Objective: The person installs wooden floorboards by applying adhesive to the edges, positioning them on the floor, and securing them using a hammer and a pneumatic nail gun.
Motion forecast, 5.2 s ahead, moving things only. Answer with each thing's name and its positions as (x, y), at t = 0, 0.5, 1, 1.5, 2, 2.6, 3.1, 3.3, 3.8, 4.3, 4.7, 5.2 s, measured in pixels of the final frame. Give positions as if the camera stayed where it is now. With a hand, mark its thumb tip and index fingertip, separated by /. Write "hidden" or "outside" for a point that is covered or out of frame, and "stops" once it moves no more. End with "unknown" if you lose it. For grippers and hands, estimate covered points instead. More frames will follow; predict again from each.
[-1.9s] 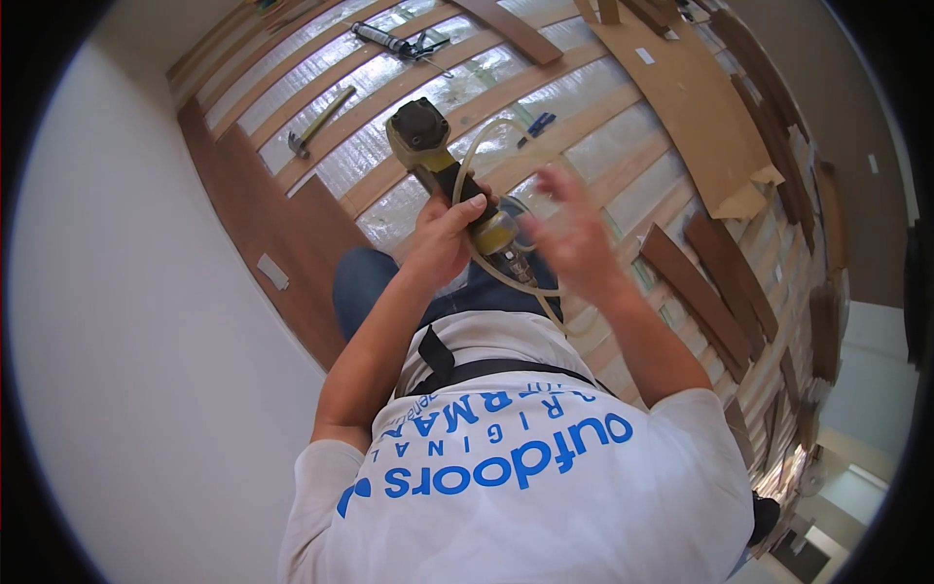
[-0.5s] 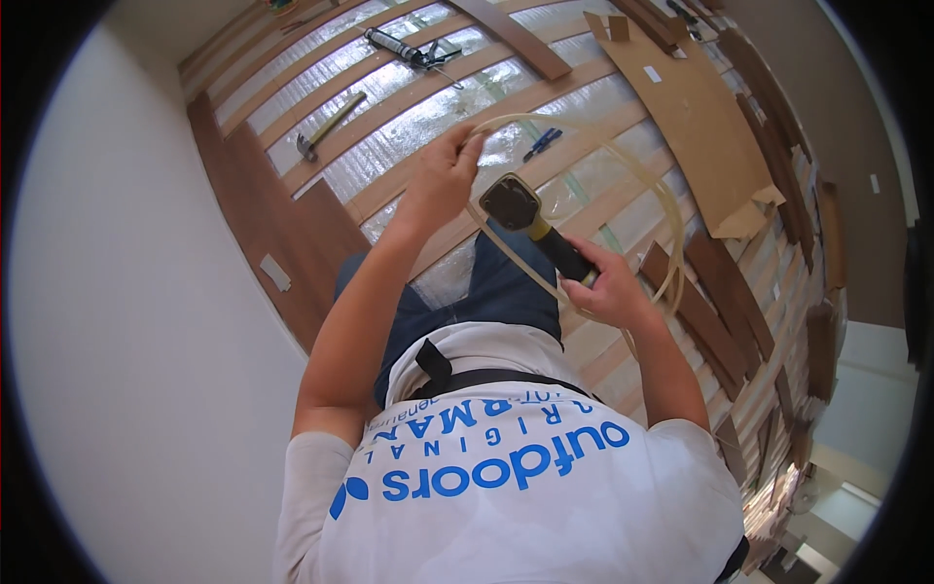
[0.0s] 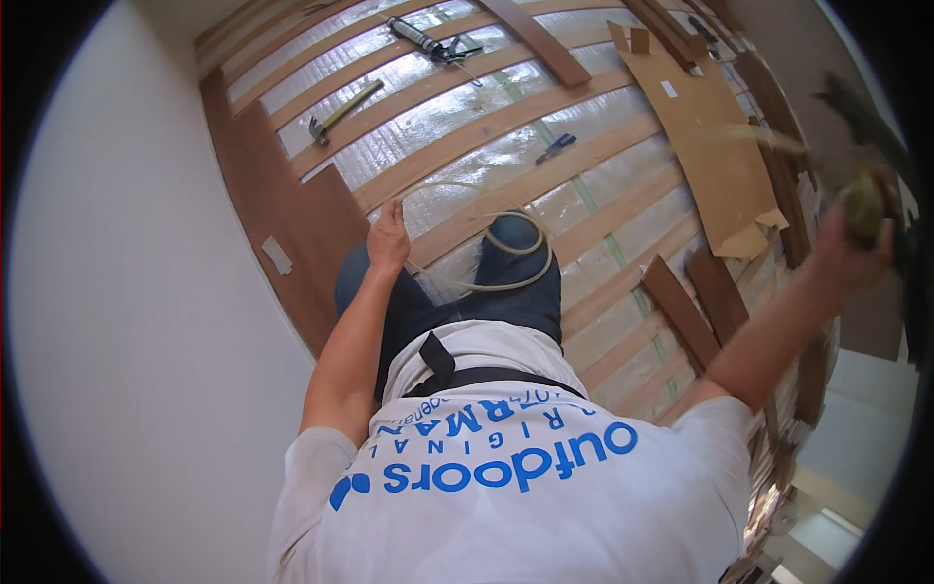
yellow pneumatic nail gun: (867, 197) (861, 149) (610, 147) (543, 178) (544, 182) (535, 177) (548, 180) (538, 183) (416, 279) (409, 272) (409, 283) (416, 292)
translucent coiled air hose: (533, 241) (627, 312) (598, 341) (590, 297) (581, 255) (543, 224) (549, 251) (539, 251) (511, 258) (502, 256) (511, 265) (518, 273)
left hand: (399, 206)/(398, 201) (555, 243)/(574, 228) (303, 312)/(297, 299) (316, 292)/(313, 284) (386, 201)/(386, 199) (376, 201)/(378, 198) (383, 199)/(383, 196) (383, 197)/(382, 196) stops
right hand: (889, 239)/(895, 212) (869, 174)/(878, 151) (623, 173)/(622, 161) (542, 186)/(547, 181) (540, 186)/(548, 183) (522, 172)/(535, 172) (532, 175)/(545, 182) (526, 173)/(537, 187) (400, 280)/(405, 278) (392, 274)/(399, 268) (393, 285)/(401, 280) (397, 296)/(404, 290)

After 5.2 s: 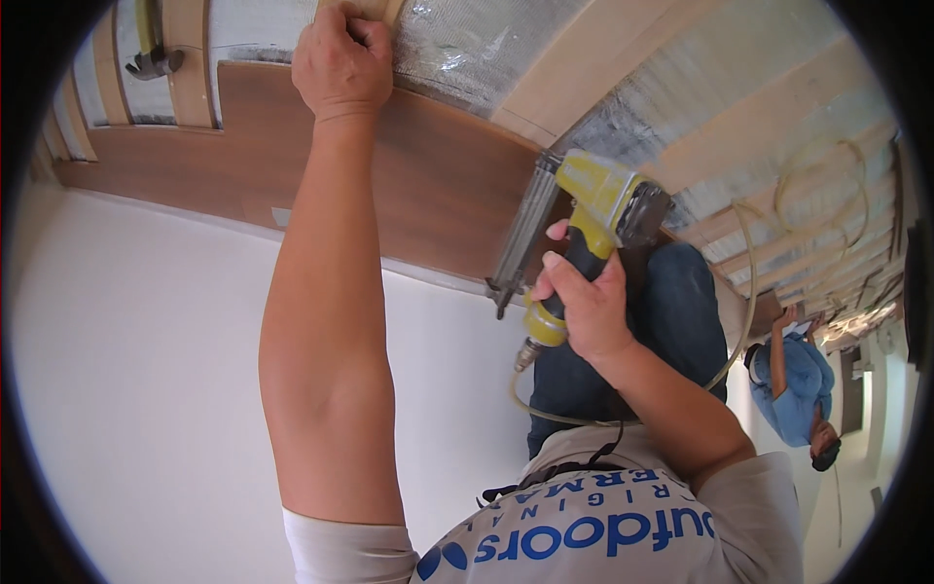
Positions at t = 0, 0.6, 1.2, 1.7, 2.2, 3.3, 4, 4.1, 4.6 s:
yellow pneumatic nail gun: (585, 234) (752, 223) (795, 253) (687, 280) (664, 275) (696, 300) (699, 307) stops
translucent coiled air hose: (800, 219) (822, 254) (811, 250) (802, 247) (800, 241) (789, 236) stops
left hand: (360, 20)/(353, 17) (372, 14)/(364, 10) (567, 115)/(573, 111) (573, 116)/(579, 112) (573, 116)/(587, 112) (558, 110)/(570, 109) (557, 110)/(567, 102) (557, 109)/(566, 100) (545, 108)/(551, 98)
right hand: (550, 265)/(558, 229) (733, 240)/(731, 200) (755, 275)/(768, 229) (677, 314)/(676, 264) (639, 296)/(641, 262) (670, 320)/(676, 296) (685, 324)/(688, 296) stops

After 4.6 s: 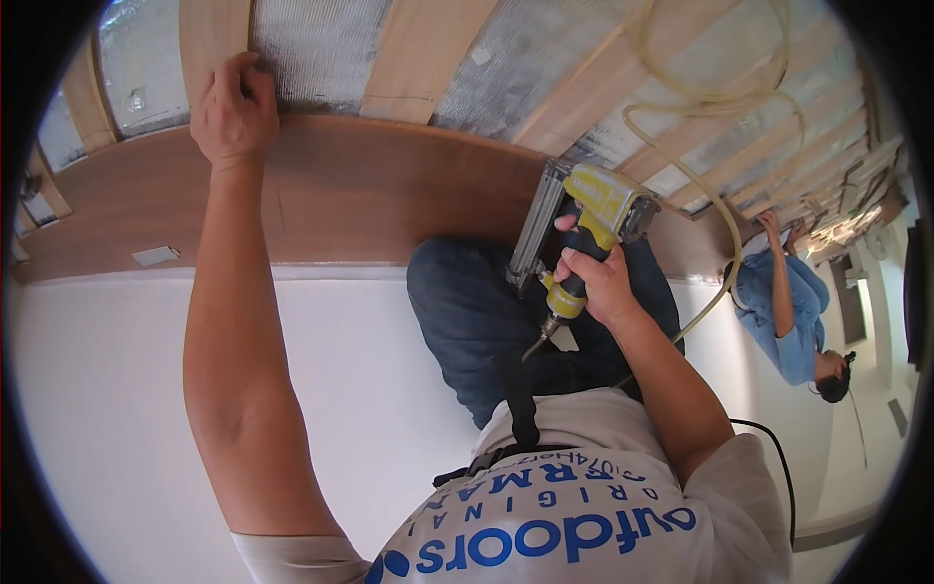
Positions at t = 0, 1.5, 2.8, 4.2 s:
yellow pneumatic nail gun: (590, 229) (741, 93) (847, 178) hidden
translucent coiled air hose: (693, 99) (780, 56) (783, 131) hidden
left hand: (252, 66)/(256, 54) (264, 69)/(265, 60) (555, 413)/(547, 398) (192, 572)/(189, 569)
right hand: (569, 251)/(567, 223) (725, 109)/(722, 96) (850, 212)/(852, 185) unknown

